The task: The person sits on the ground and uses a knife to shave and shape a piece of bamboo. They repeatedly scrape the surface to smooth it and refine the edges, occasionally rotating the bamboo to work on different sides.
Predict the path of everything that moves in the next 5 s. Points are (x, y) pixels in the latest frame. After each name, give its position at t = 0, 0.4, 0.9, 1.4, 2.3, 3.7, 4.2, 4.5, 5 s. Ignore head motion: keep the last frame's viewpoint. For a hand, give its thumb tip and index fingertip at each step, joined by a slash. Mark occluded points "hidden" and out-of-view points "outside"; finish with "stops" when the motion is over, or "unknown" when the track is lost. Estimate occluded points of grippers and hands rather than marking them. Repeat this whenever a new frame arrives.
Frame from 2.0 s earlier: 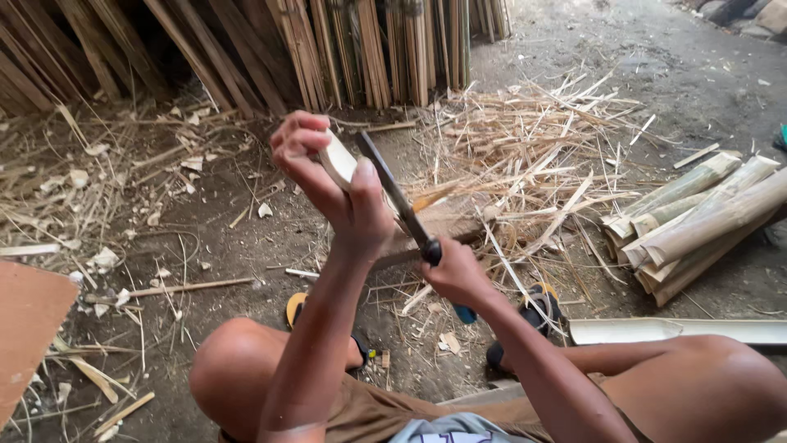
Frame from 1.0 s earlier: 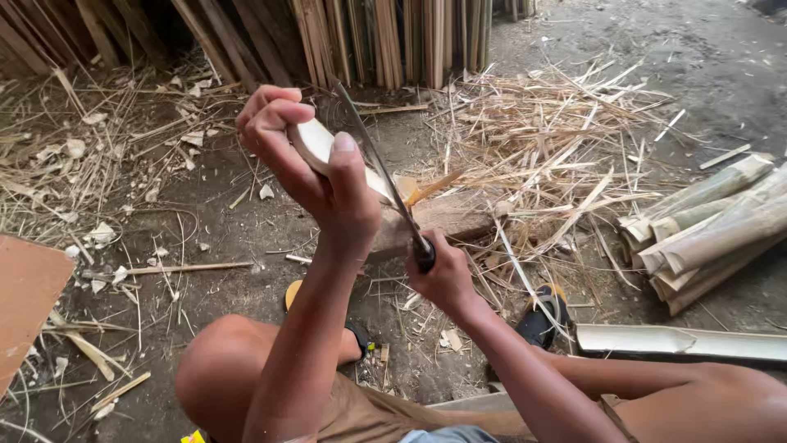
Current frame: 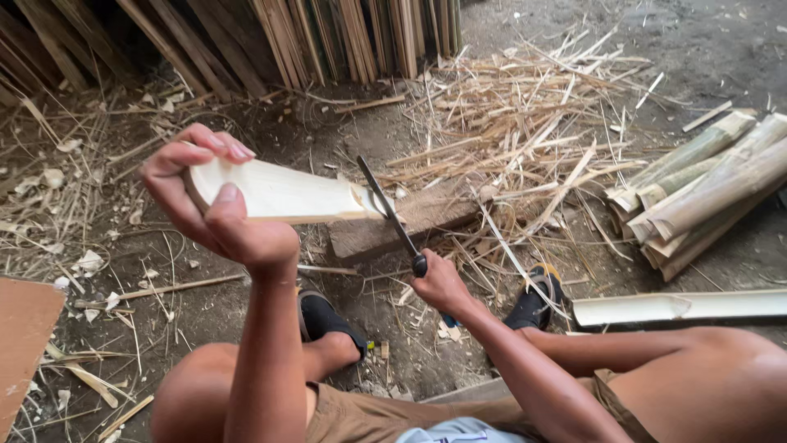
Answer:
split bamboo piece: (285, 194) (288, 190) (331, 202) (351, 228) (339, 223) (327, 208) (318, 209) (317, 204) (291, 207)
long knife with dark handle: (400, 230) (423, 240) (413, 226) (392, 215) (386, 220) (400, 184) (380, 197) (404, 217) (412, 228)
left hand: (230, 183)/(200, 154) (194, 174)/(193, 149) (298, 204)/(247, 132) (330, 249)/(273, 174) (317, 235)/(246, 166) (296, 210)/(240, 138) (286, 210)/(219, 133) (288, 207)/(226, 134) (237, 200)/(172, 132)
right hand: (412, 275)/(420, 270) (436, 274)/(441, 271) (434, 277)/(441, 273) (425, 295)/(435, 281) (411, 290)/(421, 282) (418, 276)/(430, 266) (410, 276)/(419, 266) (425, 262)/(432, 260) (426, 259)/(427, 259)

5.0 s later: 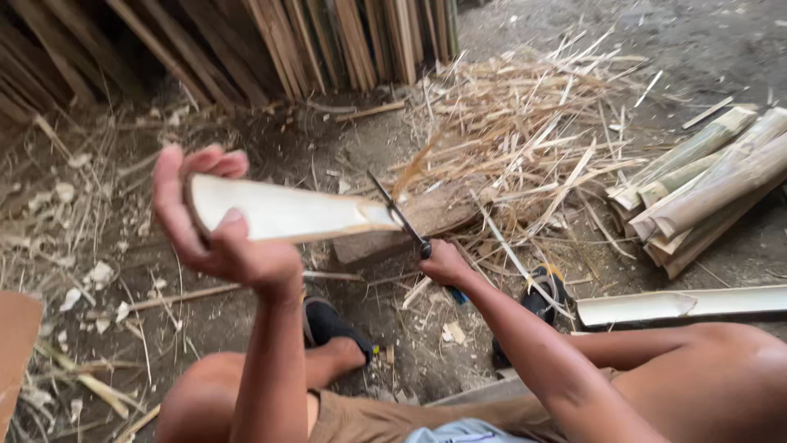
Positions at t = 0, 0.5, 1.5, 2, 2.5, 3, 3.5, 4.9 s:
split bamboo piece: (288, 213) (276, 213) (275, 218) (279, 215) (271, 221) (279, 208) (290, 194) (283, 213)
long knife with dark handle: (411, 231) (426, 238) (418, 241) (374, 240) (409, 253) (432, 245) (440, 250) (438, 237)
left hand: (235, 207)/(172, 143) (186, 206)/(179, 157) (191, 217)/(188, 171) (193, 211)/(187, 164) (197, 219)/(180, 165) (193, 202)/(189, 153) (175, 174)/(218, 141) (141, 196)/(217, 191)
right hand: (425, 262)/(427, 262) (441, 267)/(445, 264) (427, 273)/(432, 265) (398, 283)/(406, 272) (425, 290)/(432, 282) (445, 274)/(453, 269) (444, 280)/(451, 289) (439, 251)/(448, 265)

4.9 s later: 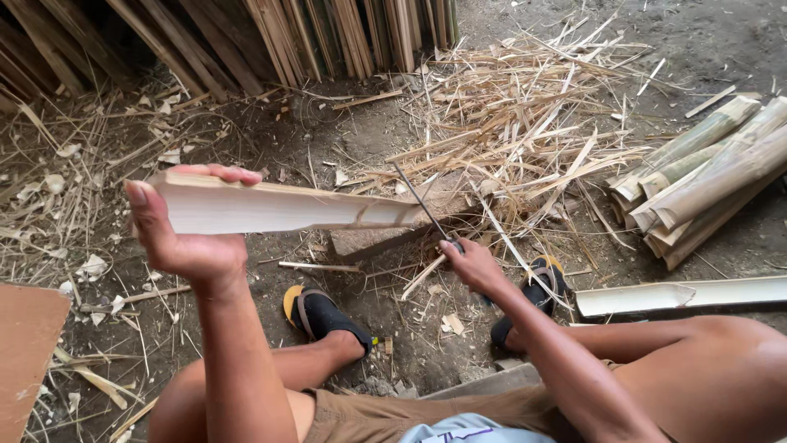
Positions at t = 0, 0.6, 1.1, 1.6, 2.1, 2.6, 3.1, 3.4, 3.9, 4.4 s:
split bamboo piece: (280, 208) (271, 205) (305, 198) (279, 200) (285, 205) (282, 206) (272, 197) (295, 202) (285, 198) (279, 198)
long knife with dark handle: (439, 229) (447, 229) (395, 216) (345, 217) (412, 213) (419, 223) (441, 228) (400, 229) (348, 241) (371, 234)
left hand: (133, 192)/(212, 185) (108, 188)/(181, 176) (204, 179)/(266, 168) (157, 183)/(210, 166) (152, 185)/(221, 174) (148, 182)/(219, 175) (126, 177)/(175, 140) (253, 171)/(230, 158) (232, 177)/(206, 164) (212, 177)/(195, 169)
right hand: (440, 243)/(449, 257) (452, 247)/(459, 259) (425, 264)/(422, 269) (397, 281)/(396, 268) (430, 251)/(434, 265) (435, 257)/(436, 270) (452, 251)/(451, 264) (419, 269)/(422, 284) (407, 312)/(401, 295) (402, 279)/(399, 275)

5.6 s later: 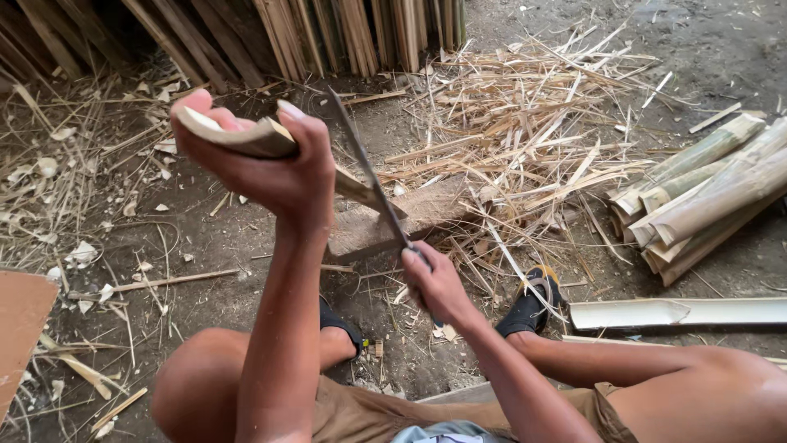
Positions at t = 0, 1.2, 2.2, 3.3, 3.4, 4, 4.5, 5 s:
split bamboo piece: (289, 148) (292, 139) (246, 188) (253, 200) (251, 200) (251, 200) (253, 196) (249, 203)
long knife with dark handle: (384, 203) (460, 233) (410, 211) (497, 104) (520, 108) (494, 102) (418, 169) (402, 234)
left hand: (288, 108)/(188, 97) (365, 179)/(345, 155) (319, 188)/(309, 174) (313, 188)/(303, 177) (312, 191)/(301, 179) (314, 191)/(305, 178) (323, 185)/(311, 173) (322, 196)/(305, 182)
right hand: (405, 250)/(398, 256) (466, 258)/(460, 272) (416, 255)/(421, 244) (444, 172)/(450, 171) (437, 187)/(442, 191) (446, 174)/(449, 178) (413, 217)/(420, 214) (418, 274)/(421, 272)

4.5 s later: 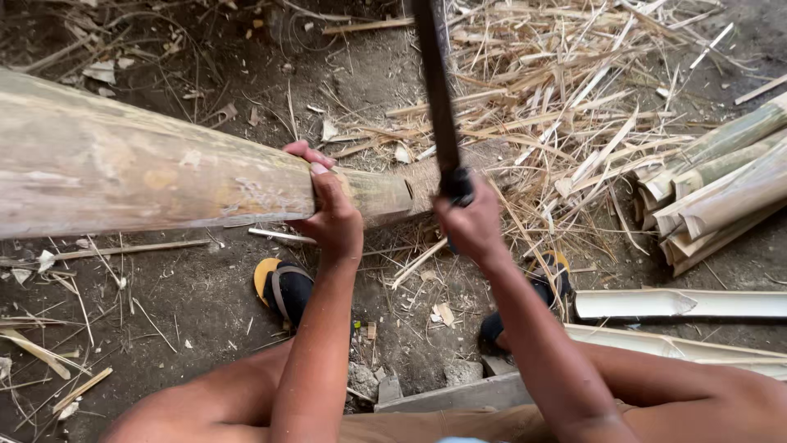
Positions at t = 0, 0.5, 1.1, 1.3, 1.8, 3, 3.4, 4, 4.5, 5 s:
split bamboo piece: (228, 180) (222, 189) (222, 192) (216, 183) (218, 200) (130, 111) (243, 246) (254, 275) (216, 258) (181, 252)
long knife with dark handle: (445, 135) (409, 199) (412, 203) (425, 175) (432, 227) (445, 186) (414, 214) (375, 221) (361, 223) (417, 207)
left hand: (324, 163)/(308, 147) (322, 178)/(300, 160) (319, 183)/(299, 164) (306, 178)/(284, 152) (226, 187)/(232, 185) (275, 173)/(257, 146) (233, 234)/(129, 170) (239, 288)/(120, 223) (205, 270)/(74, 189) (128, 265)/(52, 171)
right hand: (433, 198)/(442, 193) (425, 246)/(428, 244) (426, 248)/(427, 241) (427, 240)/(434, 239) (432, 277)/(434, 272) (435, 253)/(444, 244) (433, 281)/(439, 267) (407, 300)/(411, 293) (398, 287)/(398, 270) (430, 257)/(432, 250)

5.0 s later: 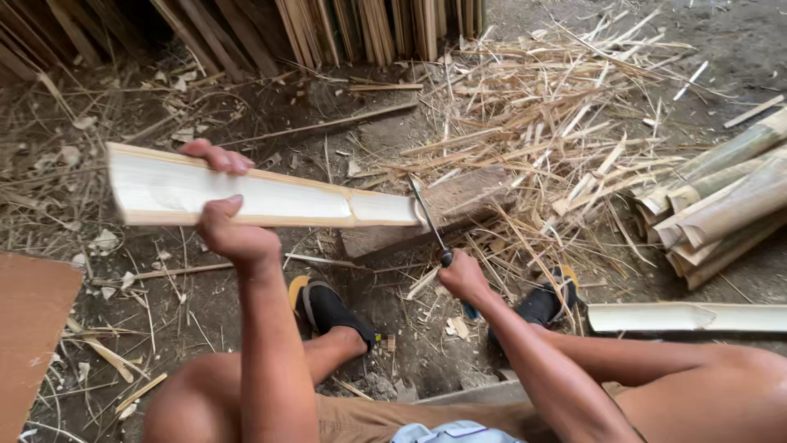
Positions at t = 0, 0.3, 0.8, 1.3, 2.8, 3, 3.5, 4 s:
split bamboo piece: (261, 199) (268, 210) (284, 214) (269, 205) (263, 213) (253, 215) (258, 219) (246, 213)
long knife with dark handle: (434, 230) (331, 213) (399, 225) (415, 226) (387, 240) (433, 231) (435, 239) (426, 238)
left hand: (234, 199)/(205, 146) (258, 218)/(235, 159) (259, 216)/(243, 167) (242, 204)/(223, 158) (222, 213)/(208, 166) (222, 211)/(205, 165) (231, 216)/(211, 177) (213, 213)/(192, 172)
right hand: (446, 273)/(449, 268) (386, 273)/(390, 262) (412, 268)/(418, 258) (433, 264)/(439, 254) (422, 278)/(426, 271) (445, 266)/(448, 263) (451, 265)/(455, 258) (446, 283)/(449, 276)

